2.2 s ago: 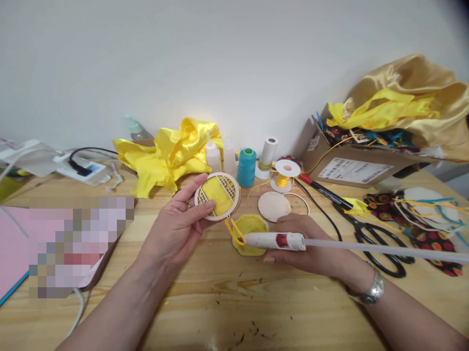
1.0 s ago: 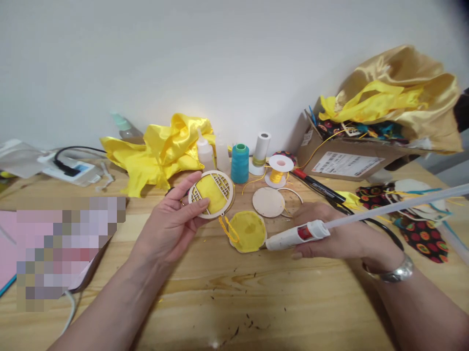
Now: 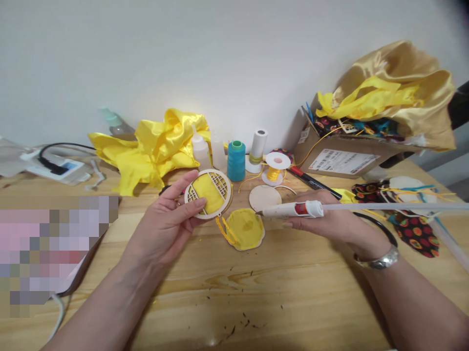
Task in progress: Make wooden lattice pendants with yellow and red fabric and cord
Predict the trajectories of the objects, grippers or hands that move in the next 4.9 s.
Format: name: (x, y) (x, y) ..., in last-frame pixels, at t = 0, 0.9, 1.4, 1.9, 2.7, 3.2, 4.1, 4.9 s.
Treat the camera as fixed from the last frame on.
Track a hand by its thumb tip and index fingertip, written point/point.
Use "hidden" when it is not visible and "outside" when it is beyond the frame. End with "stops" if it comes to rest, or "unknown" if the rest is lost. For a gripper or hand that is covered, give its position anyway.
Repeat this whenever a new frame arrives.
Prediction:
white hot glue gun: (294, 210) (303, 221) (299, 227) (301, 227) (305, 227) (334, 183) (329, 211) (332, 212)
round wooden lattice pendant with yellow fabric and cord: (208, 193) (208, 194) (208, 193) (209, 194) (209, 194) (210, 195) (222, 207) (205, 194)
left hand: (209, 198)/(200, 173) (209, 197)/(200, 174) (208, 198)/(201, 173) (209, 198)/(201, 173) (208, 199)/(200, 174) (212, 199)/(204, 173) (223, 214)/(216, 184) (204, 198)/(195, 173)
right hand: (284, 223)/(298, 225) (297, 239)/(308, 237) (290, 248)/(308, 244) unknown

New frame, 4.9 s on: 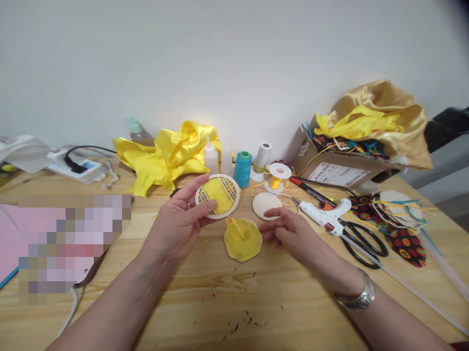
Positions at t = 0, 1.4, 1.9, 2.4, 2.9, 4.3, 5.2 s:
round wooden lattice pendant with yellow fabric and cord: (218, 196) (238, 224) (242, 236) (238, 241) stops
left hand: (218, 199)/(210, 177) (240, 229)/(235, 211) (234, 239)/(238, 220) (229, 244)/(229, 227) (227, 245)/(230, 229) (226, 249)/(229, 236) (232, 262)/(222, 223)
right hand: (277, 238)/(263, 217) (249, 217)/(254, 224) (254, 225)/(261, 230) (248, 231)/(254, 238) (249, 231)/(251, 237) (249, 231)/(250, 237) (262, 224)/(251, 216)

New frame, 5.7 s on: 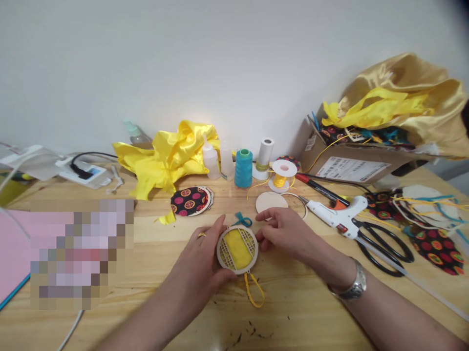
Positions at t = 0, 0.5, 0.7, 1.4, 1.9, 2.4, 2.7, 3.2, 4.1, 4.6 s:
round wooden lattice pendant with yellow fabric and cord: (237, 249) (241, 246) (242, 246) (250, 242) stops
left hand: (229, 265)/(225, 217) (234, 264)/(229, 213) (235, 263)/(230, 212) (245, 259)/(236, 208) (239, 248)/(239, 212) (237, 256)/(241, 219) (237, 252)/(240, 218) (245, 256)/(241, 212) stops
right hand: (262, 233)/(254, 221) (252, 207)/(248, 209) (258, 186)/(248, 181) (279, 220)/(268, 221) (271, 240)/(266, 240) (279, 231)/(268, 237) (276, 236)/(267, 245) (260, 251)/(250, 229) (257, 255)/(248, 228) (260, 252)/(247, 228)

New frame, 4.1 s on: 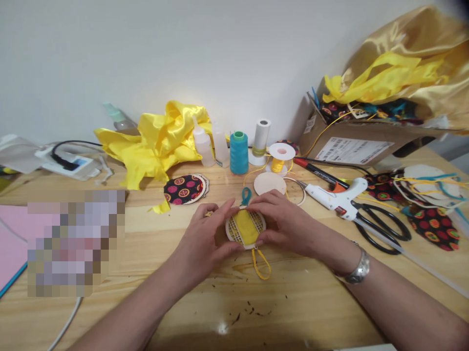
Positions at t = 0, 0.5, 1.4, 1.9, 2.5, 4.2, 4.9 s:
octagonal wooden lattice frame: (204, 187) (204, 187) (204, 187) (204, 187) (204, 187) (196, 181) (288, 199)
red patterned fabric piece: (184, 189) (184, 189) (184, 189) (184, 189) (184, 189) (181, 184) (290, 199)
left hand: (241, 242)/(235, 199) (241, 243)/(235, 201) (238, 237)/(236, 202) (240, 244)/(234, 204) (240, 243)/(234, 204) (193, 196)/(197, 190) (240, 201)/(239, 192)
right hand: (254, 240)/(244, 214) (257, 237)/(243, 213) (257, 233)/(245, 209) (256, 243)/(241, 213) (253, 243)/(242, 215) (262, 210)/(256, 205) (282, 203)/(273, 194)

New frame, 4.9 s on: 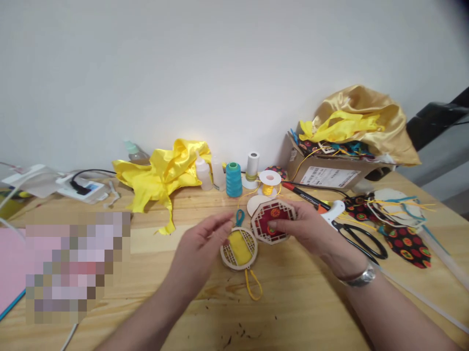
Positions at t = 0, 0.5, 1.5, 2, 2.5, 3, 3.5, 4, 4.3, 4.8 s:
round wooden lattice pendant with yellow fabric and cord: (239, 248) (239, 248) (238, 248) (238, 247) (238, 248) (239, 248) (237, 249) (238, 249) (236, 250) (228, 247)
octagonal wooden lattice frame: (273, 221) (290, 228) stops
red patterned fabric piece: (274, 221) (293, 231) stops
left hand: (233, 223)/(234, 215) (218, 229)/(225, 228) (238, 264)/(237, 223) (238, 263)/(238, 224) (239, 263)/(238, 223) (241, 265)/(241, 226) (239, 273)/(238, 218) (240, 277)/(238, 216) (241, 269)/(237, 215) (223, 271)/(227, 216)
right hand: (268, 225)/(261, 217) (279, 213)/(279, 207) (249, 260)/(234, 235) (249, 258)/(237, 236) (248, 259)/(238, 236) (250, 258)/(237, 235) (255, 244)/(242, 222) (281, 261)/(264, 232) (276, 267)/(261, 236) (268, 271)/(251, 237)

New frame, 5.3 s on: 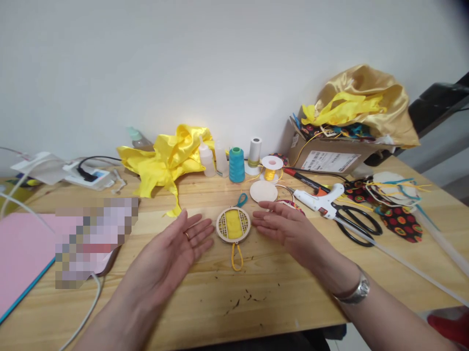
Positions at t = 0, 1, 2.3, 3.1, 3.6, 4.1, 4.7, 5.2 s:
round wooden lattice pendant with yellow fabric and cord: (233, 224) (201, 222) (188, 194) stops
octagonal wooden lattice frame: (289, 207) (289, 207) (289, 207) (284, 214) (281, 217) (238, 209) (234, 212) (232, 203)
plain round wooden disc: (264, 191) (264, 191) (264, 191) (264, 191) (264, 191) (264, 191) (260, 190) (254, 222)
crumpled yellow satin cloth: (168, 159) (168, 159) (168, 156) (173, 149) (165, 152) stops
left hand: (191, 209)/(206, 215) (207, 227)/(183, 202) (188, 176)/(174, 173) (178, 143)/(175, 142) (240, 208)/(245, 199) (233, 201)/(234, 199) (231, 203)/(232, 193) (249, 211)/(254, 202)
right hand: (262, 216)/(259, 205) (228, 226)/(220, 209) (274, 244)/(267, 229) (291, 231)/(282, 230) (279, 229)/(279, 202) (270, 187)/(265, 178) (268, 200)/(262, 200) (274, 204)/(264, 198)

